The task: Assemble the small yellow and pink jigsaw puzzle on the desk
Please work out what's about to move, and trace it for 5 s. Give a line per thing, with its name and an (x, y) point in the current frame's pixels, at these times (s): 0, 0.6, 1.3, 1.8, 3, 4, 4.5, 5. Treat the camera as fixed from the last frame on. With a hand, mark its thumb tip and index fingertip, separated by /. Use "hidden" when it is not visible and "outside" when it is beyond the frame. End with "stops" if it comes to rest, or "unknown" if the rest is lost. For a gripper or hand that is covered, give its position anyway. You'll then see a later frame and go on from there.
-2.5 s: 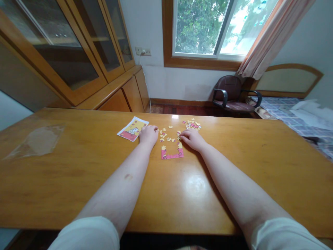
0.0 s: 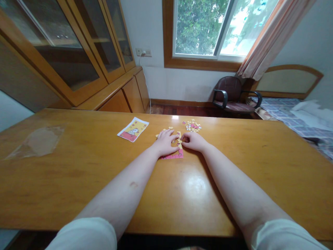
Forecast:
left hand: (179, 149)/(179, 138) (175, 143)/(178, 146) (175, 143)/(179, 146) (175, 142)/(180, 144) (173, 140)/(174, 141) (179, 150)/(180, 145) (176, 143)/(177, 141) (178, 146)/(176, 145)

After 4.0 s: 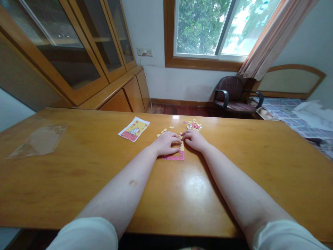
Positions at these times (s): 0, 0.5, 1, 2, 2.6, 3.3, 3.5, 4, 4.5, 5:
left hand: (180, 150)/(181, 145) (177, 143)/(177, 141) (179, 146)/(177, 145) (181, 156)/(175, 152) (166, 131)/(165, 132) (170, 141)/(170, 134) (172, 141)/(173, 137) (160, 130)/(162, 129) (162, 132)/(164, 133) (166, 136)/(165, 137)
right hand: (186, 139)/(181, 142) (182, 143)/(180, 138) (182, 145)/(179, 136) (182, 145)/(180, 140) (181, 147)/(179, 141) (176, 147)/(175, 139) (175, 147)/(174, 138) (174, 152)/(171, 145) (172, 152)/(170, 142) (172, 150)/(170, 137)

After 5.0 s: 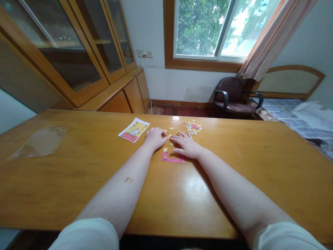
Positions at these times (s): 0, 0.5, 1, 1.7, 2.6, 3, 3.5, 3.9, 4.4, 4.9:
left hand: (166, 137)/(165, 138) (163, 133)/(167, 133) (161, 130)/(167, 128) (157, 137)/(162, 137) (167, 141)/(169, 135) (164, 139)/(168, 135) (163, 142)/(168, 143) (162, 141)/(165, 144) (161, 143)/(165, 138) (161, 141)/(168, 140)
right hand: (172, 151)/(169, 138) (171, 153)/(169, 139) (169, 154)/(167, 141) (173, 149)/(173, 149) (177, 138)/(177, 139) (177, 138)/(177, 140) (177, 138)/(177, 140) (173, 147)/(171, 144) stops

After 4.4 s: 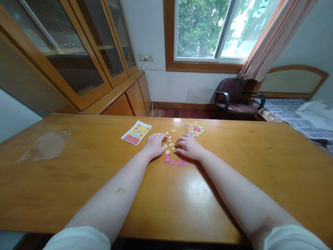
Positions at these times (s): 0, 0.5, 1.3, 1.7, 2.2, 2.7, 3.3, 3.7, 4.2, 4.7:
partly assembled pink and yellow puzzle border: (175, 162) (175, 162) (175, 162) (175, 162) (175, 162) (175, 162) (174, 169) (175, 167) stops
small yellow puzzle piece: (173, 131) (173, 131) (173, 131) (173, 131) (173, 131) (175, 134) (176, 142) stops
left hand: (163, 145)/(167, 140) (163, 144)/(171, 142) (167, 145)/(173, 139) (170, 146)/(172, 139) (162, 132)/(161, 131) (176, 137)/(178, 136) (175, 144)/(176, 140) (165, 169)/(166, 155) (176, 144)/(173, 140) (174, 140)/(176, 138)
right hand: (175, 150)/(175, 149) (176, 149)/(174, 146) (178, 145)/(176, 145) (178, 145)/(176, 146) (180, 140)/(180, 142) (181, 139)/(181, 140) (179, 150)/(179, 143) (179, 148)/(181, 143) (181, 141)/(182, 141) (181, 141)/(183, 142)

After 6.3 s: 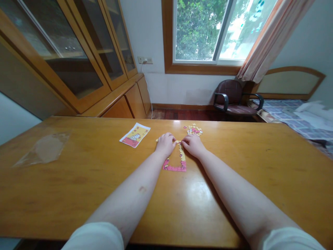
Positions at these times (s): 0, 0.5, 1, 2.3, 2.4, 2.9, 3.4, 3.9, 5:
left hand: (176, 142)/(175, 141) (176, 142)/(175, 142) (176, 142)/(176, 140) (183, 166)/(181, 158) (183, 166)/(181, 158) (183, 166)/(181, 159) (184, 166)/(182, 159) (170, 133)/(168, 137) (155, 140)/(160, 140)

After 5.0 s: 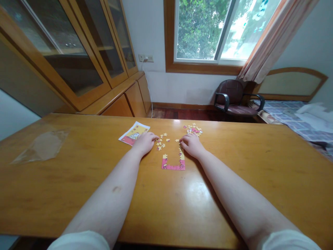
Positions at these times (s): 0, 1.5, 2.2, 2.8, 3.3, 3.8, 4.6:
small yellow puzzle piece: (158, 138) (164, 136) (168, 139) stops
left hand: (154, 139)/(160, 139) (163, 136)/(162, 135) (167, 140)/(163, 139) (164, 141)/(167, 141) (163, 141)/(167, 141) (161, 137)/(164, 136) (167, 140)/(166, 136)
right hand: (182, 142)/(180, 143) (180, 140)/(179, 137) (170, 142)/(168, 141) (172, 140)/(171, 141) (171, 141)/(170, 142) (171, 141)/(170, 142) (169, 140)/(170, 134)

